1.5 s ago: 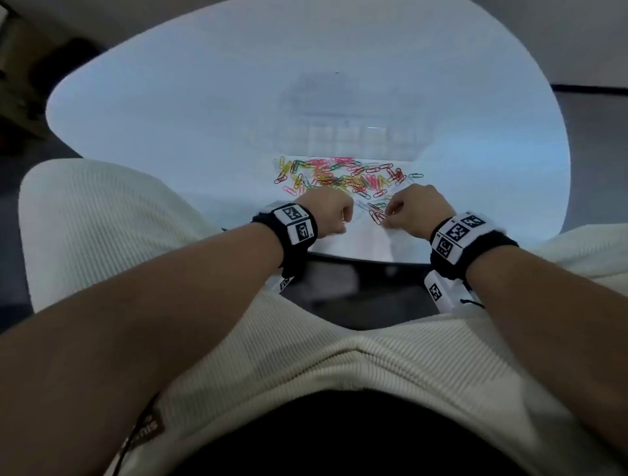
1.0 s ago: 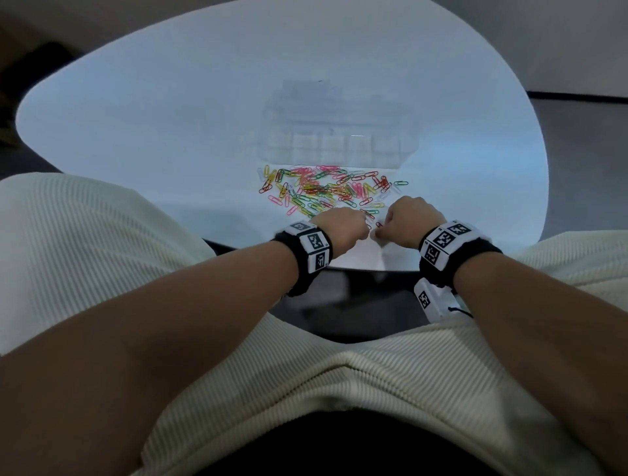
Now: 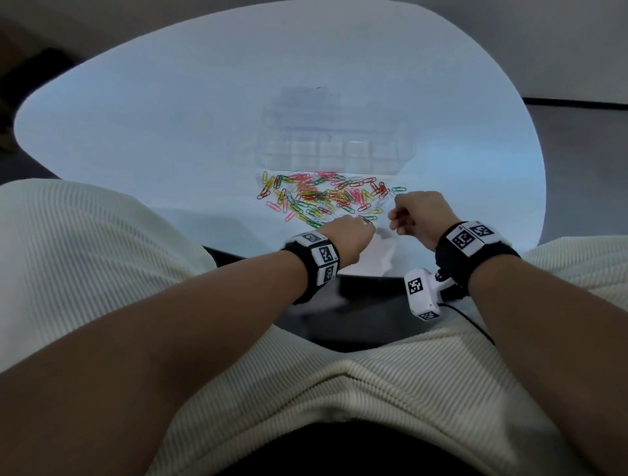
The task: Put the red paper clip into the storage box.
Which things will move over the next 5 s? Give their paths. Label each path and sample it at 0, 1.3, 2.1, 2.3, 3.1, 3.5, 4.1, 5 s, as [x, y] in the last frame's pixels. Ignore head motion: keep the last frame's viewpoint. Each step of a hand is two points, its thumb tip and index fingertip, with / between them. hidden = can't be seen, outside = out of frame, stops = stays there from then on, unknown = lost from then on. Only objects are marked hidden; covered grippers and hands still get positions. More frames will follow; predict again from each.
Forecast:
left hand: [350, 244]/[357, 238] [341, 184]/[343, 198] [371, 175]/[379, 183] [375, 183]/[374, 182] [376, 189]/[371, 189] [380, 194]/[370, 193] [372, 181]/[372, 185] [431, 239]/[427, 231]
right hand: [399, 210]/[397, 210] [367, 215]/[364, 212] [417, 182]/[417, 189] [409, 177]/[404, 182] [404, 196]/[405, 203] [401, 194]/[401, 204] [402, 188]/[401, 196] [448, 168]/[448, 177]

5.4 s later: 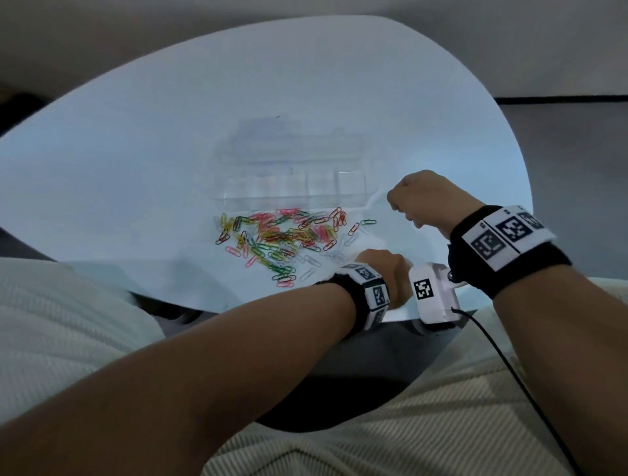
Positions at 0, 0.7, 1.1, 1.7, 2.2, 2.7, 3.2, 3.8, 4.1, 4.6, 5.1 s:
left hand: [408, 278]/[400, 279] [341, 152]/[349, 161] [356, 168]/[363, 155] [364, 287]/[377, 284] [371, 285]/[378, 278] [238, 250]/[258, 257] [269, 276]/[278, 273] [267, 280]/[266, 275] [271, 278]/[267, 269] [270, 282]/[259, 277] [276, 275]/[271, 268]
right hand: [398, 201]/[394, 206] [367, 167]/[356, 175] [398, 166]/[380, 165] [372, 222]/[363, 220] [380, 213]/[378, 214] [308, 246]/[296, 253] [302, 276]/[295, 273] [292, 274]/[297, 272] [298, 276]/[311, 273] [299, 280]/[317, 268] [300, 279]/[318, 268]

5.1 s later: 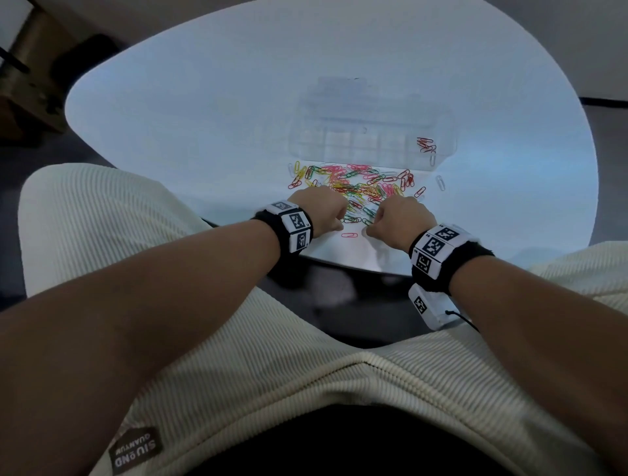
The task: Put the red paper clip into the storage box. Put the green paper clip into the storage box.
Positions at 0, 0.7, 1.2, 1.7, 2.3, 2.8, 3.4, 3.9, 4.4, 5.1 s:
left hand: [344, 222]/[338, 216] [330, 175]/[334, 174] [353, 211]/[356, 211] [350, 210]/[350, 212] [378, 116]/[367, 119] [388, 134]/[388, 142] [415, 113]/[415, 124] [397, 173]/[402, 173] [370, 225]/[373, 217] [397, 185]/[400, 181]
right hand: [364, 230]/[381, 223] [410, 183]/[429, 186] [371, 202]/[374, 208] [371, 210]/[372, 213] [425, 166]/[439, 156] [427, 123]/[431, 119] [478, 76]/[467, 89] [412, 207]/[417, 201] [408, 244]/[415, 230] [412, 228]/[416, 222]

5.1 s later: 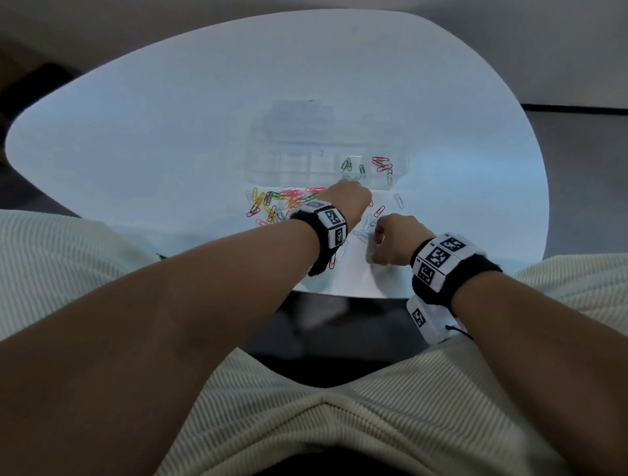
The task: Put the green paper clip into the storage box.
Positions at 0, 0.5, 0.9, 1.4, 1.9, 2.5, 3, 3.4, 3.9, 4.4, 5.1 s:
pink paper clip: hidden hidden hidden hidden hidden hidden hidden hidden [333, 182] [349, 192] [343, 196]
left hand: [356, 206]/[360, 202] [337, 191]/[344, 192] [335, 212]/[342, 203] [316, 220]/[314, 211] [324, 213]/[327, 206] [323, 205]/[323, 199] [334, 209]/[327, 198] [332, 194]/[329, 198] [328, 175]/[325, 199] [341, 189]/[341, 205] [335, 193]/[337, 198]
right hand: [373, 250]/[377, 243] [377, 227]/[378, 231] [367, 205]/[358, 214] [365, 221]/[357, 222] [359, 226]/[363, 226] [357, 227]/[363, 225] [350, 231]/[364, 226] [367, 199]/[367, 208] [367, 196]/[374, 194] [353, 171]/[382, 179] [357, 173]/[376, 186]

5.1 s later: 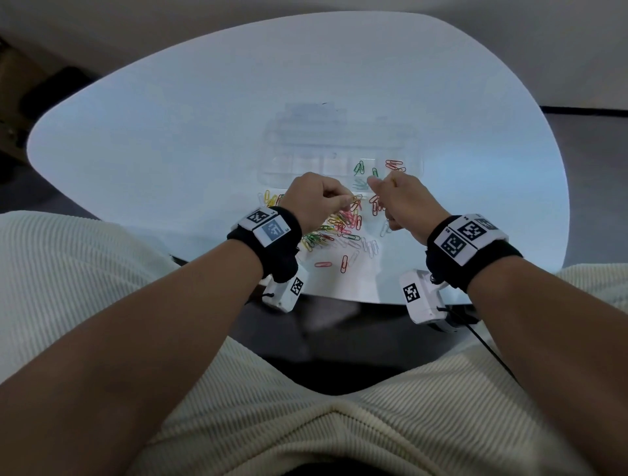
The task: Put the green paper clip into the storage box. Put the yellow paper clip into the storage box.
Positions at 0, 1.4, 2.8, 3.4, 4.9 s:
bunch of yellow paper clips: hidden hidden hidden [355, 177] [337, 166]
pink paper clip: [356, 200] [367, 147] hidden [302, 169] [302, 169]
left hand: [348, 197]/[350, 202] [355, 144]/[361, 140] [318, 118]/[322, 117] [285, 127]/[293, 118] [355, 254]/[361, 253]
right hand: [371, 177]/[390, 190] [385, 149]/[384, 162] [357, 169]/[382, 183] [371, 127]/[329, 156] [396, 228]/[393, 223]

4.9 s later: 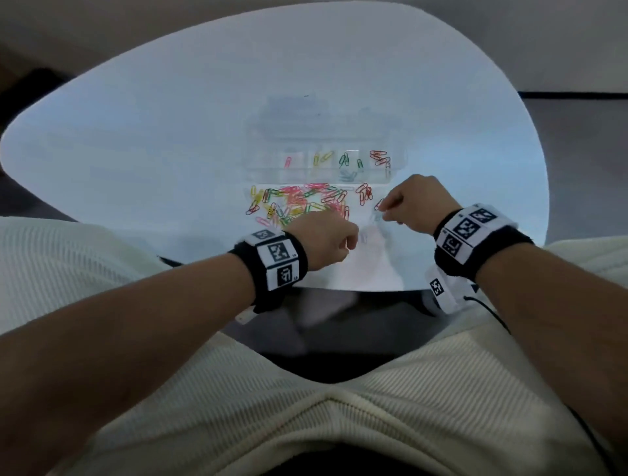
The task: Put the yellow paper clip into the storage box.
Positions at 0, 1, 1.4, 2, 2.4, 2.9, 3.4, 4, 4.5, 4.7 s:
left hand: [345, 245]/[351, 243] [340, 238]/[353, 235] [327, 217]/[335, 220] [326, 228]/[333, 226] [328, 235]/[336, 230] [330, 232]/[333, 228] [320, 203]/[312, 211] [323, 244]/[321, 243] [310, 164]/[297, 185] [313, 173]/[317, 188]
right hand: [384, 217]/[381, 212] [400, 213]/[401, 215] [398, 218]/[396, 208] [398, 204]/[394, 206] [377, 214]/[383, 209] [387, 218]/[393, 221] [391, 211]/[389, 219] [392, 207]/[400, 195] [377, 195]/[389, 190] [374, 200]/[361, 200]

